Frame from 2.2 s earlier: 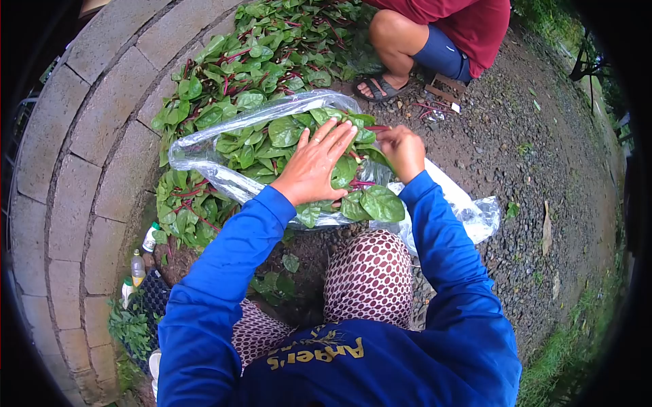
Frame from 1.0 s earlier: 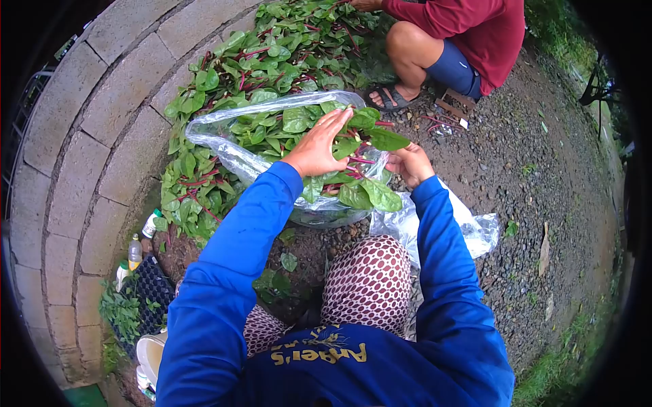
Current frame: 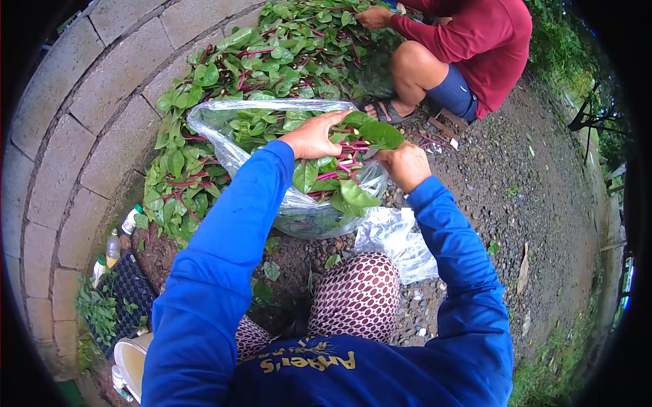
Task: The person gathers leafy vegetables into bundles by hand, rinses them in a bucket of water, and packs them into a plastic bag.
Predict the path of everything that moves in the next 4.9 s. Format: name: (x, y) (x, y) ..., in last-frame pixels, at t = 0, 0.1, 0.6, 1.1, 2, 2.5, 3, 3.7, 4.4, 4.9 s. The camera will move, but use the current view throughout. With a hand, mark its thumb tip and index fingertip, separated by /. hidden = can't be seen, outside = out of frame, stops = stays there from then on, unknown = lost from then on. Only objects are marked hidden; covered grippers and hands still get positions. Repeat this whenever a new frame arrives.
clear plastic bag of leafy greens: (295, 168) (301, 169) (300, 167) (311, 170) (318, 164) (303, 171) (301, 190) (313, 202) (198, 244) (198, 244)
left hand: (342, 150)/(347, 112) (341, 158)/(348, 113) (346, 170)/(359, 125) (363, 182)/(382, 157) (206, 92)/(204, 97) (223, 105)/(229, 108) (208, 102)/(212, 103) (194, 236)/(204, 229) (193, 228)/(189, 225) (185, 230)/(187, 227)
right hand: (386, 161)/(382, 160) (402, 153)/(398, 149) (390, 204)/(390, 191) (399, 183)/(413, 182) (431, 121)/(437, 114) (372, 125)/(363, 110) (306, 179)/(284, 144) (312, 179)/(293, 153) (196, 191)/(194, 190) (175, 213)/(169, 205)

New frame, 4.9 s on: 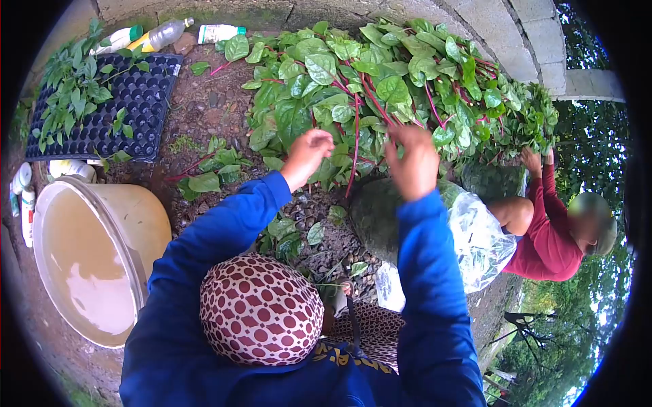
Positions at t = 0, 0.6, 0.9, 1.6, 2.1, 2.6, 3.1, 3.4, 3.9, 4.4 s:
bunch of red-stemmed leafy greens: hidden (363, 105) (296, 105) (249, 141) (233, 151) (238, 157) (220, 159) (226, 159) (208, 167) (185, 184)
left hand: (331, 142)/(332, 140) (355, 133)/(362, 139) (321, 140)/(329, 137) (264, 171)/(273, 164) (250, 172)/(253, 167) (256, 182)/(257, 177) (247, 182)/(246, 177) (250, 182)/(255, 182) (228, 190)/(231, 189) (208, 205)/(208, 203)
right hand: (388, 142)/(395, 131) (364, 143)/(367, 132) (364, 145)/(376, 121) (273, 185)/(275, 184) (345, 105)/(353, 100) (350, 175)/(352, 164) (352, 168)/(355, 150) (258, 199)/(255, 187) (348, 91)/(350, 59) (264, 202)/(252, 173)

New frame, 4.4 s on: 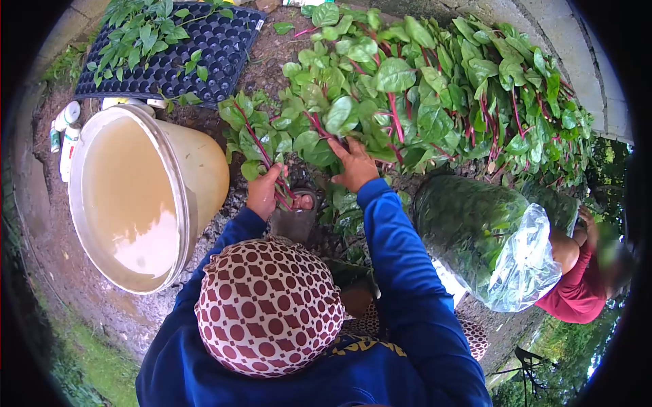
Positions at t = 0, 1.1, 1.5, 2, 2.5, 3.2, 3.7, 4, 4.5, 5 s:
bunch of red-stemmed leafy greens: (257, 137) (259, 152) (260, 155) (258, 160) (260, 164) (262, 155) (265, 144) (243, 134) (275, 124) (256, 142)
left hand: (278, 163)/(279, 161) (282, 173)/(285, 171) (282, 178)/(282, 173) (276, 183)/(282, 182) (281, 185)/(286, 186) (284, 177)/(290, 182) (284, 180)/(289, 187) (266, 157)/(274, 165) (291, 153)/(296, 158) (271, 164)/(275, 157)
right hand: (338, 172)/(331, 139) (322, 159)/(326, 158) (317, 168)/(319, 164) (319, 190)/(324, 176) (318, 180)/(320, 171) (293, 154)/(296, 143) (316, 137)/(316, 135) (357, 154)/(369, 148) (306, 165)/(310, 163) (381, 154)/(386, 142)

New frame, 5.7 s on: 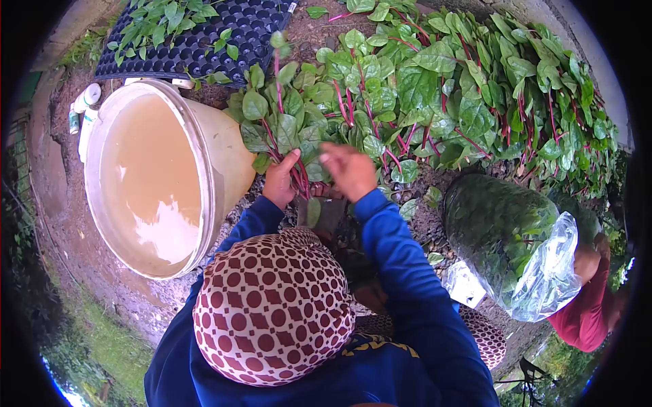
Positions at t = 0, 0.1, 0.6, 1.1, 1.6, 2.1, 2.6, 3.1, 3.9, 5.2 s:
bunch of red-stemmed leafy greens: (280, 122) (282, 122) (284, 122) (281, 122) (284, 121) (293, 122) (297, 122) (292, 122) (283, 121) (293, 119)
right hand: (326, 157)/(327, 149) (376, 137)/(378, 137) (389, 157)/(391, 155) (318, 150)/(319, 145) (355, 125)/(358, 127) (393, 136)/(399, 127) (343, 118)/(359, 122) (361, 151)/(366, 152) (317, 156)/(315, 147) (406, 99)/(393, 106)

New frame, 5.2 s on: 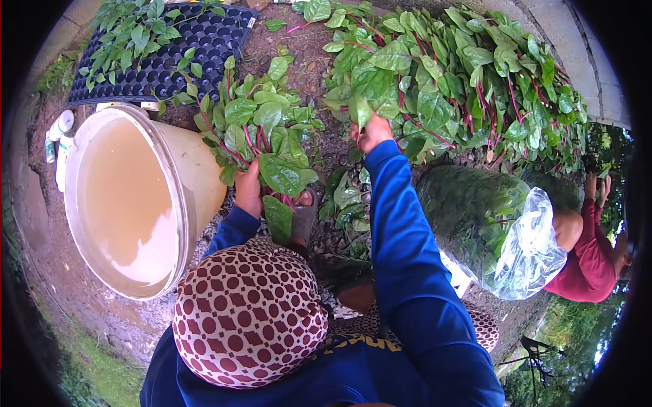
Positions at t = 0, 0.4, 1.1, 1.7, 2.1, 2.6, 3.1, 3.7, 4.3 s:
bunch of red-stemmed leafy greens: (257, 132) (254, 135) (254, 137) (253, 135) (256, 134) (257, 137) (261, 128) (264, 129) (270, 130)
thin purple stem with a few leaves: hidden hidden hidden (329, 133) (326, 121) (381, 120) (376, 247) stops
left hand: (256, 156)/(261, 153) (259, 165)/(260, 159) (262, 162)/(260, 155) (262, 165)/(268, 162) (255, 164)/(262, 161) (260, 164)/(267, 161) (259, 157)/(265, 154) (278, 159)/(274, 152) (284, 159)/(282, 154)
right hand: (364, 101)/(353, 109) (335, 158)/(334, 154) (341, 147)/(341, 143) (278, 191)/(272, 169) (336, 144)/(340, 141) (379, 161)/(370, 158) (397, 224)/(398, 222) (399, 102)/(407, 103) (328, 121)/(338, 97)

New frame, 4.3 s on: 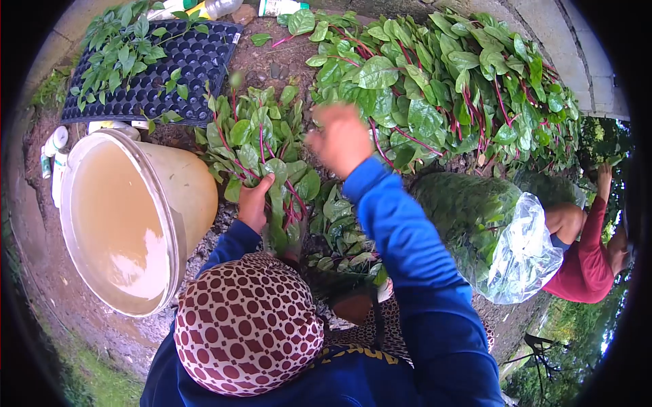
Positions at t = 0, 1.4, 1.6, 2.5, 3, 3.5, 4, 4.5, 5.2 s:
bunch of red-stemmed leafy greens: (257, 148) (261, 142) (260, 142) (299, 126) (342, 74) (70, 246) (86, 236) (106, 268) hidden
left hand: (271, 176)/(269, 171) (276, 174)/(273, 166) (275, 170)/(276, 165) (306, 188)/(313, 166) (236, 226)/(240, 199) (210, 289)/(208, 264) (227, 299)/(226, 278) (240, 302)/(238, 279) (523, 305)/(518, 255)
right hand: (312, 137)/(321, 113) (283, 163)/(307, 140) (289, 180)/(296, 152) (304, 183)/(314, 156) (368, 161)/(374, 139) (116, 248)/(73, 222) (119, 238)/(112, 221) (84, 248)/(87, 231) unknown

